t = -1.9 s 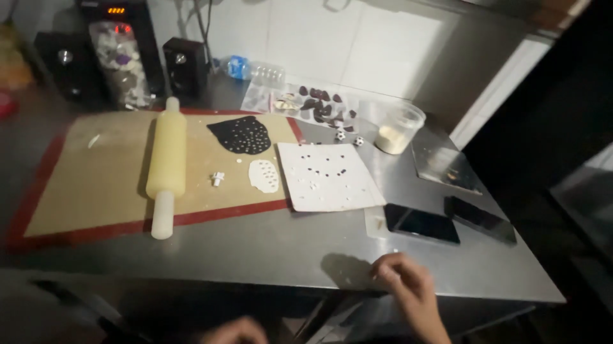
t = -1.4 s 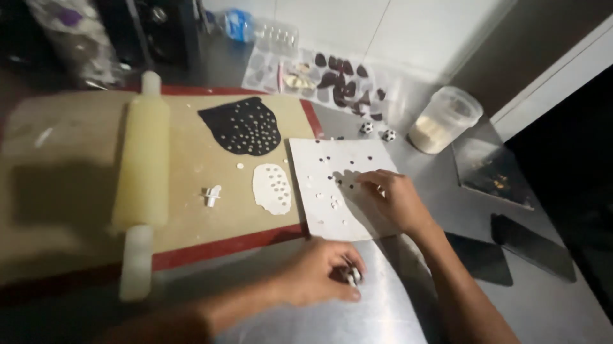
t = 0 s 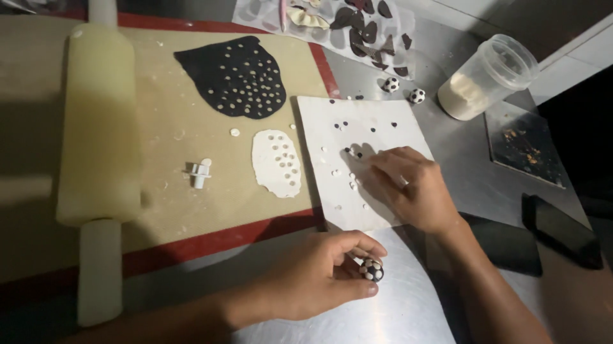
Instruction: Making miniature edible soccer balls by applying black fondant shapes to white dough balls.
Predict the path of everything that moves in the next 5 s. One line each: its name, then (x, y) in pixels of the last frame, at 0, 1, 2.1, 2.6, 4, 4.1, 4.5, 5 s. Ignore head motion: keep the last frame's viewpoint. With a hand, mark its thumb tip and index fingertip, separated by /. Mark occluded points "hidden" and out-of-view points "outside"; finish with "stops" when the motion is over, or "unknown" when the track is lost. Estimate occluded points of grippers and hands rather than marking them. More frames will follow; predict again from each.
miniature black and white fondant soccer ball: (372, 270) (363, 256) (356, 265) (356, 260) (343, 257) (343, 253) (344, 252) (330, 221)
tiny black fondant cutout: hidden hidden (360, 152) (360, 152) (360, 152) (360, 152) (355, 179) (348, 219)
left hand: (375, 292)/(384, 264) (367, 277)/(374, 248) (362, 284)/(362, 253) (363, 279)/(356, 249) (344, 275)/(351, 247) (345, 273)/(351, 246) (347, 269)/(351, 243) (336, 236)/(335, 208)
right hand: (377, 174)/(371, 160) (360, 182)/(356, 175) (364, 186)/(361, 179) (363, 188)/(358, 181) (373, 180)/(367, 170) (371, 168)/(368, 156) (359, 159)/(357, 148) (359, 223)/(356, 215)

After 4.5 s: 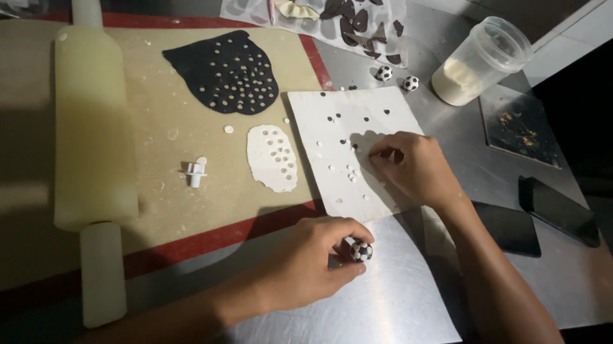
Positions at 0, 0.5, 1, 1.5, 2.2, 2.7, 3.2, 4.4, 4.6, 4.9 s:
miniature black and white fondant soccer ball: (361, 251) (346, 219) (349, 220) (348, 220) (344, 212) (350, 256) (357, 253) (353, 252) (351, 250) (350, 248)
tiny black fondant cutout: (371, 179) (364, 219) (361, 222) hidden hidden hidden hidden hidden hidden hidden
tiny black fondant cutout: (396, 136) (396, 136) (396, 136) (396, 136) (396, 136) (396, 136) hidden (405, 152) stops
left hand: (364, 267)/(368, 242) (353, 234)/(352, 207) (356, 232)/(352, 206) (355, 232)/(351, 208) (350, 229)/(345, 203) (368, 270)/(362, 252) (369, 267)/(369, 251) (365, 265)/(365, 252) (362, 263)/(362, 251) (362, 261)/(363, 247)
right hand: (375, 160)/(373, 149) (376, 222)/(372, 215) (370, 228)/(367, 221) (365, 228)/(368, 221) (373, 207)/(374, 199) (409, 148)/(405, 134) (408, 151)/(406, 137) (412, 155)/(410, 146) (416, 157)/(412, 148) (419, 155)/(405, 145)

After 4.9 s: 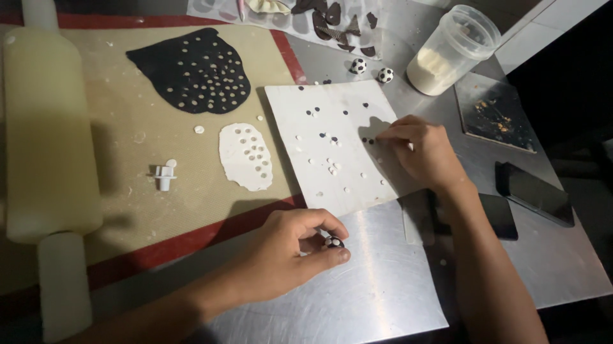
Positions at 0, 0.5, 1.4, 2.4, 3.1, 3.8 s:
miniature black and white fondant soccer ball: (333, 244) (332, 243) (320, 210) (303, 195) (300, 196) (300, 202)
tiny black fondant cutout: (379, 138) (378, 137) (367, 137) (335, 212) stops
left hand: (346, 256)/(346, 241) (344, 255)/(344, 240) (321, 223)/(329, 199) (307, 208)/(305, 186) (303, 208)/(300, 182) (303, 215)/(302, 188)
right hand: (395, 143)/(380, 134) (388, 141)/(384, 132) (374, 142)/(373, 137) (347, 214)/(338, 206) (322, 184)/(320, 171) (329, 187)/(324, 180)

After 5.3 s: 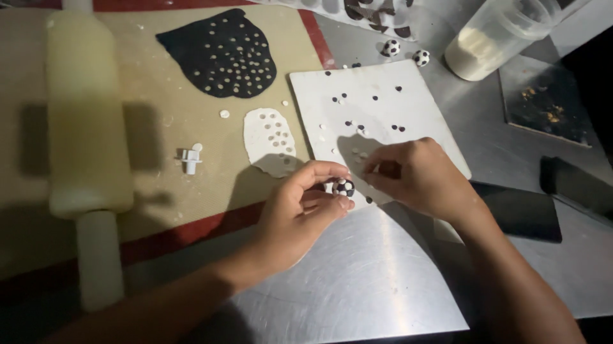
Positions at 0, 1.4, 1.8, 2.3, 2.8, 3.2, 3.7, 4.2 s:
miniature black and white fondant soccer ball: (344, 188) (347, 190) (349, 190) (352, 191) (350, 205) (395, 233) (385, 205) (347, 186)
left hand: (344, 204)/(347, 178) (346, 200)/(351, 180) (351, 202)/(355, 183) (354, 205)/(358, 186) (360, 216)/(363, 194) (398, 247)/(406, 225) (386, 211)/(387, 195) (345, 198)/(347, 174)
right hand: (374, 180)/(369, 169) (366, 195)/(361, 190) (367, 199)/(364, 193) (371, 200)/(377, 191) (405, 145)/(402, 139) (399, 146)/(395, 135) (408, 150)/(406, 144) (372, 200)/(367, 194)

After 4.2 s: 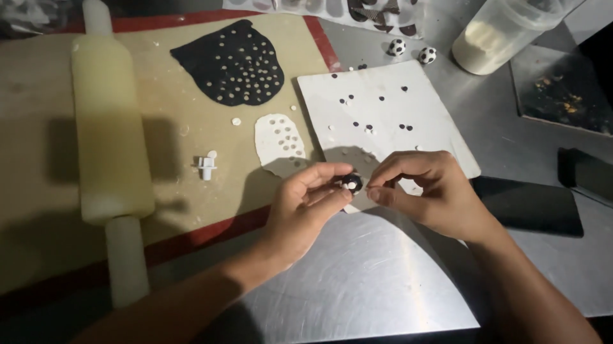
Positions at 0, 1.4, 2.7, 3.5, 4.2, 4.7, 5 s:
miniature black and white fondant soccer ball: (351, 183) (362, 183) (355, 185) (359, 188) (359, 189) (359, 193) (366, 198)
left hand: (349, 194)/(351, 171) (359, 195)/(362, 173) (348, 188)/(357, 175) (356, 187)/(364, 174) (351, 187)/(362, 181) (356, 190)/(367, 184) (363, 193)/(375, 187)
right hand: (375, 197)/(371, 190) (378, 193)/(384, 192) (439, 133)/(440, 131) (394, 197)/(371, 184) (386, 194)/(371, 183) (370, 194)/(363, 181) (378, 191)/(370, 180)

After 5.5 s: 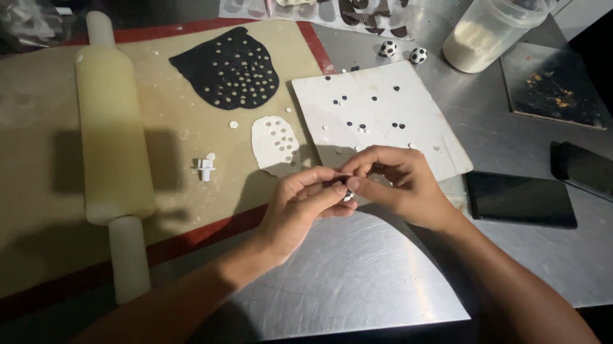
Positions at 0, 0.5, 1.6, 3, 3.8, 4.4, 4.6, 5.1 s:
miniature black and white fondant soccer ball: (346, 191) (337, 187) (336, 188) (338, 185) (335, 186) (333, 183) (335, 183) (334, 194)
left hand: (341, 187)/(353, 181) (335, 188)/(342, 180) (338, 201)/(342, 177) (343, 200)/(342, 173) (334, 189)/(338, 174) (334, 191)/(339, 178) (347, 200)/(340, 165) (351, 194)/(331, 181)
right hand: (355, 184)/(346, 173) (390, 160)/(382, 143) (390, 146)/(385, 138) (355, 199)/(352, 191) (356, 189)/(349, 184) (359, 186)/(353, 180) (362, 177)/(356, 170) (351, 202)/(340, 184)

